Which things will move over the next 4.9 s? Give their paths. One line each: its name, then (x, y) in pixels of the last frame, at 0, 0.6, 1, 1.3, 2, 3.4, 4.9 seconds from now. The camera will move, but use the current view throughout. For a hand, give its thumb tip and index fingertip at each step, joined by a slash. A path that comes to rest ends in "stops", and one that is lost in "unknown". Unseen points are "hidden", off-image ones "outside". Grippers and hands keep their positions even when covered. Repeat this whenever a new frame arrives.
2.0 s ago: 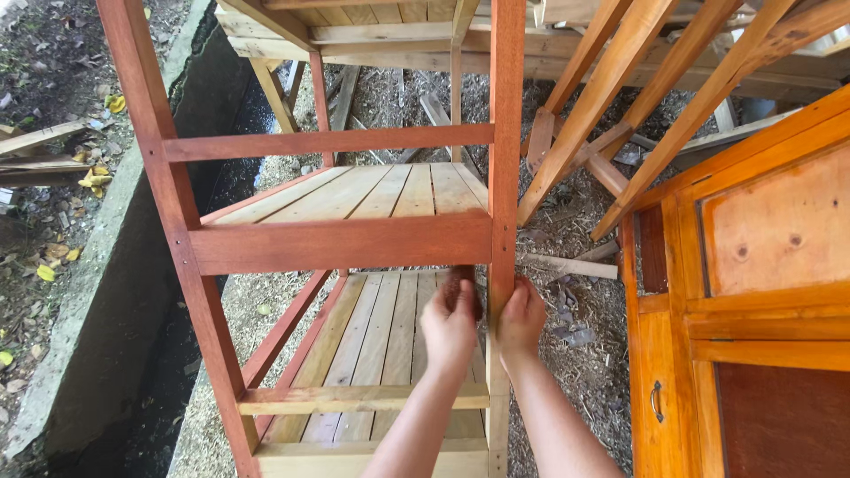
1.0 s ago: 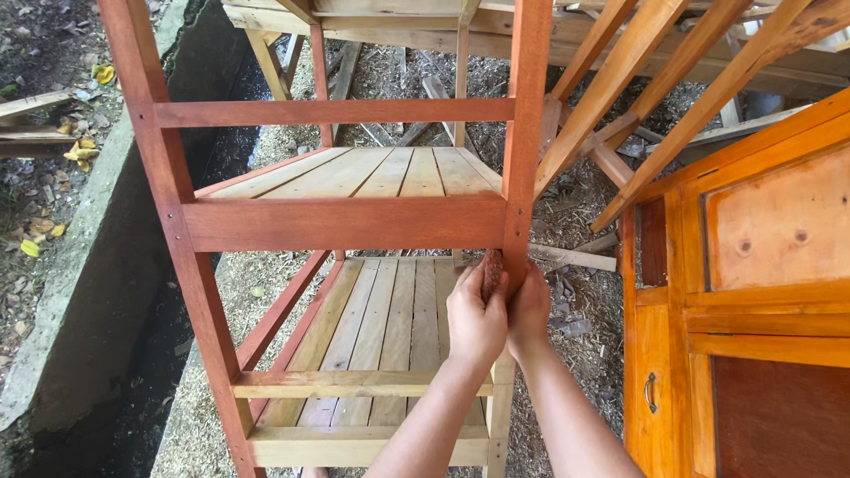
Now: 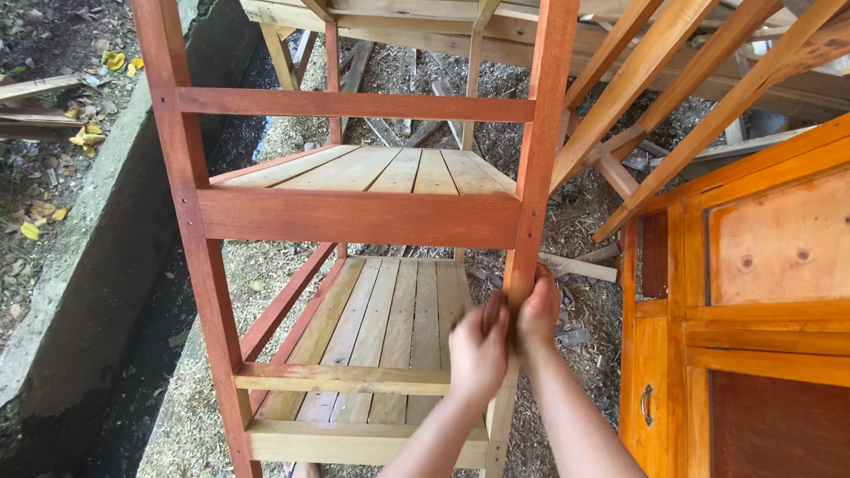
reddish-brown rag: (491, 313) (489, 293) (466, 291) (501, 277) (469, 350) (456, 359) (468, 345)
left hand: (505, 309)/(501, 296) (507, 305)/(504, 282) (512, 296)/(506, 268) (511, 285)/(512, 266) (481, 400)/(483, 387) (472, 396)/(479, 390) (487, 372)/(488, 363)

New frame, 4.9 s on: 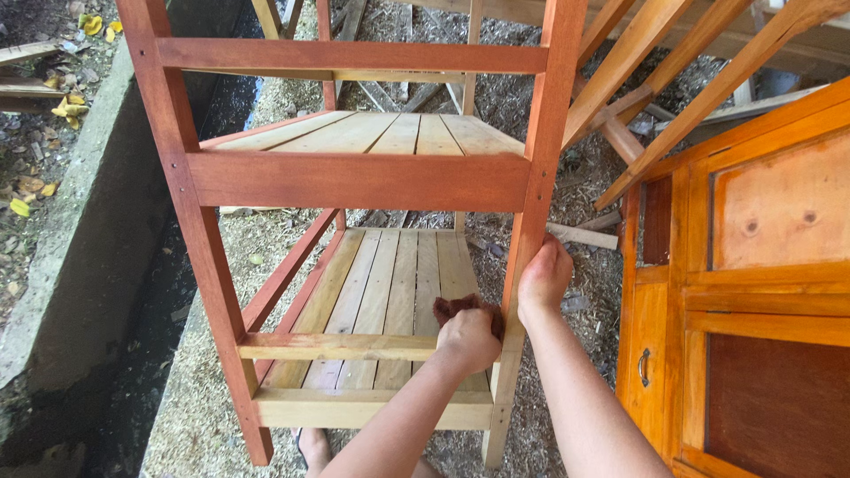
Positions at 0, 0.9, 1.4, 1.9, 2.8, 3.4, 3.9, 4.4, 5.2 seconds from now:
reddish-brown rag: (470, 313) (475, 277) (483, 314) (558, 304) (525, 309) (543, 313) (529, 208) (513, 331) (536, 190)
left hand: (489, 339)/(490, 331) (506, 333)/(510, 329) (496, 344)/(498, 342) (565, 291)/(579, 274) (482, 277)/(514, 279) (480, 282)/(467, 271) (438, 299)/(433, 286) (451, 309)/(442, 291) (437, 303)/(433, 282)
right hand: (551, 238)/(527, 236) (559, 229)/(535, 225) (551, 220)/(527, 219) (609, 282)/(551, 267) (558, 286)/(544, 256) (559, 279)/(551, 261) (514, 205)/(530, 197) (504, 323)/(519, 316) (517, 193)/(531, 186)

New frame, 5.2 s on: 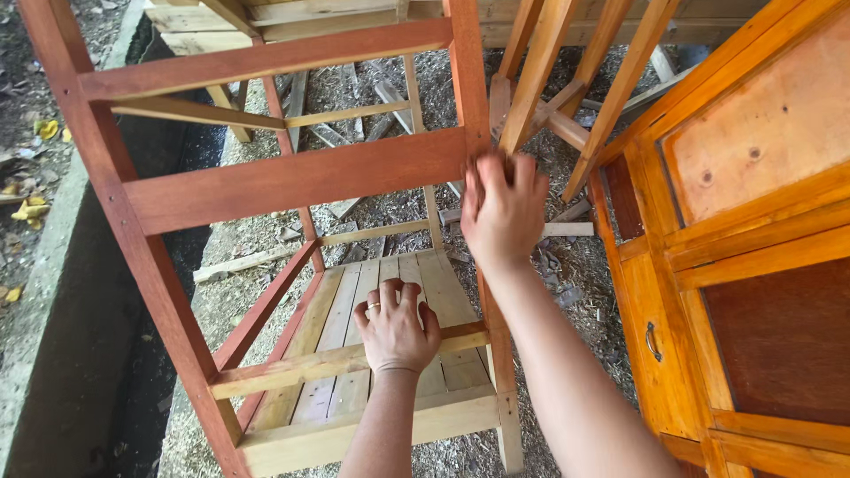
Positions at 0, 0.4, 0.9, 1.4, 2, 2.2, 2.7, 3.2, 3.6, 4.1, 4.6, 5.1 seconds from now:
reddish-brown rag: (489, 173) (506, 390) (481, 161) (507, 397) (490, 193) (473, 88) (493, 259) (504, 387) outside (503, 391) (508, 337) (511, 462)
left hand: (424, 312)/(415, 293) (417, 306)/(410, 290) (417, 308)/(412, 293) (412, 307)/(407, 292) (416, 312)/(411, 293) (416, 311)/(411, 292) (406, 294)/(402, 265) (436, 362)/(433, 343) (438, 359)/(431, 337) (441, 361)/(433, 337) (444, 361)/(437, 339) (444, 349)/(439, 329)
right hand: (472, 181)/(482, 169) (491, 392)/(498, 377) (464, 163)/(471, 155) (494, 396)/(500, 379) (471, 180)/(483, 174) (458, 84)/(471, 71) (473, 264)/(481, 254) (488, 386)/(497, 372) (529, 457)/(549, 451) (493, 387)/(500, 381) (493, 323)/(498, 323) (491, 457)/(497, 442)

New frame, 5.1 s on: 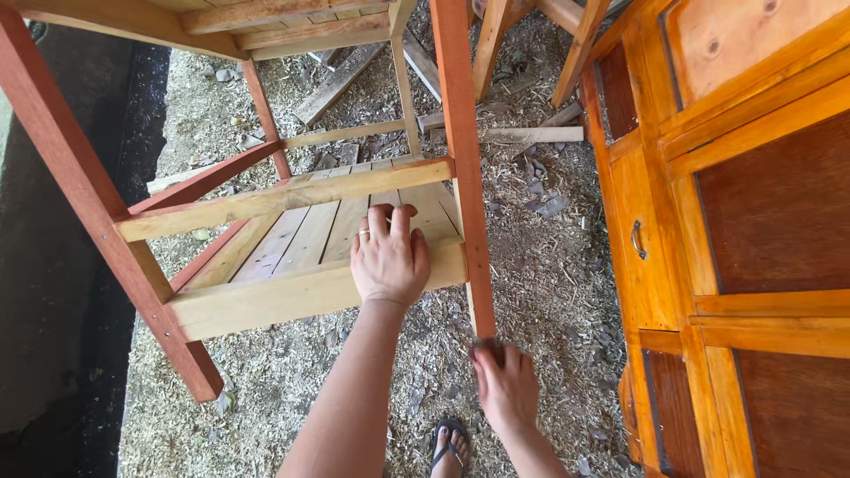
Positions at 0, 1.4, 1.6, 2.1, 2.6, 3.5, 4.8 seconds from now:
reddish-brown rag: (489, 353) (480, 305) (491, 319) (493, 316) (460, 338) (447, 362) (492, 331)
left hand: (416, 233)/(411, 212) (476, 272)/(462, 267) (474, 289)/(469, 280) (471, 287)/(470, 280) (443, 316)/(443, 308) (496, 342)/(480, 327) (473, 288)/(471, 286)
right hand: (468, 350)/(475, 335) (503, 186)/(503, 183) (483, 169)/(486, 151) (487, 187)/(490, 159) (483, 191)/(492, 161) (473, 189)/(495, 154) (457, 201)/(493, 161)

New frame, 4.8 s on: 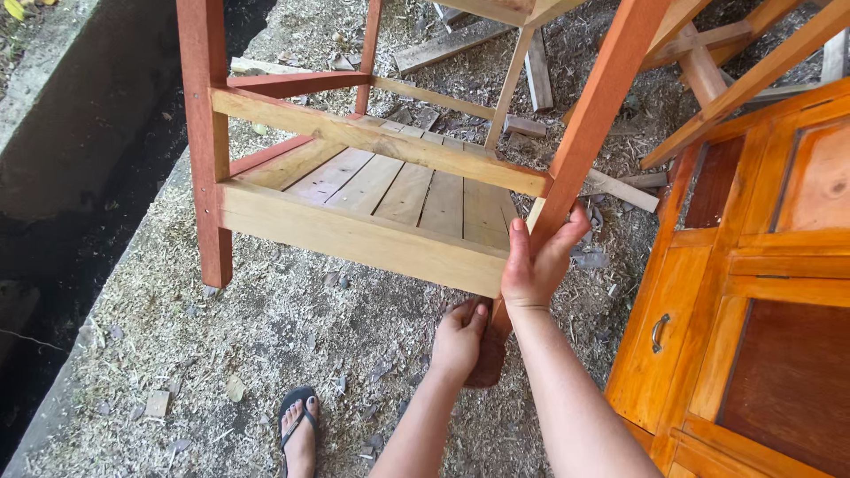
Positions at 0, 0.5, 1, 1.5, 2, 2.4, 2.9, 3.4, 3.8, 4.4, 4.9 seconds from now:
reddish-brown rag: (485, 353) (484, 363) (483, 362) (482, 364) (488, 374) (490, 364) (505, 340) (507, 336) (512, 333) (509, 317) (439, 383)
left hand: (486, 306)/(484, 303) (481, 321)/(479, 320) (479, 323)/(474, 319) (476, 330)/(473, 327) (480, 332)/(475, 331) (488, 322)/(480, 321) (498, 298)/(493, 293) (508, 319)/(508, 307) (509, 311)/(512, 297) (509, 312)/(513, 295) (483, 368)/(491, 358)
right hand: (518, 221)/(571, 199) (515, 220)/(570, 200) (513, 220)/(574, 199) (514, 220)/(573, 198) (519, 221)/(573, 199) (526, 218)/(570, 197) (530, 219)/(577, 196) (536, 222)/(578, 199) (538, 220)/(583, 197) (544, 217)/(589, 191) (544, 211)/(586, 189)

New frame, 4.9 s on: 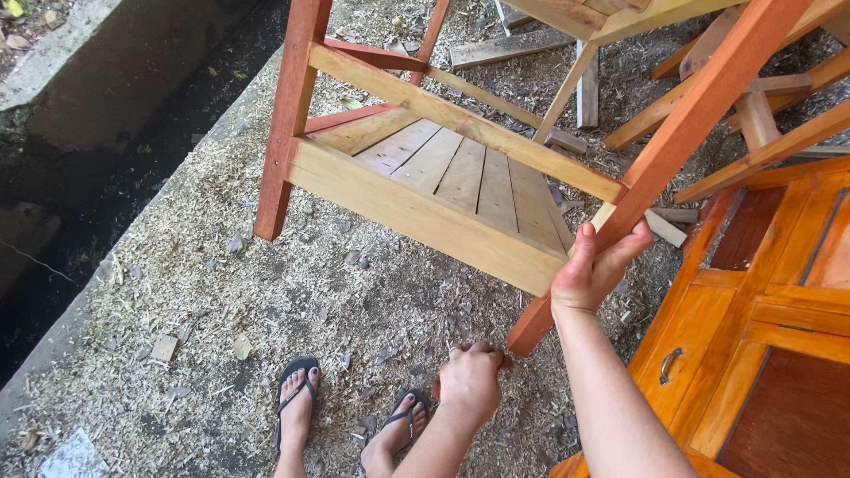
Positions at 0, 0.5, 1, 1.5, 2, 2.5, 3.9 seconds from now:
reddish-brown rag: (445, 378) (520, 353) (628, 217) (541, 251) (498, 362) (492, 333) (494, 334)
left hand: (491, 371)/(500, 363) (535, 352)/(521, 325) (493, 336)/(495, 312) (473, 289)/(477, 269) (476, 289)/(480, 258) (493, 284)/(471, 227) (480, 289)/(476, 235)
right hand: (588, 225)/(631, 211) (602, 331)/(576, 313) (628, 213)/(663, 185) (518, 260)/(545, 247) (499, 349)/(511, 332) (482, 304)/(462, 289) (491, 301)/(479, 286)

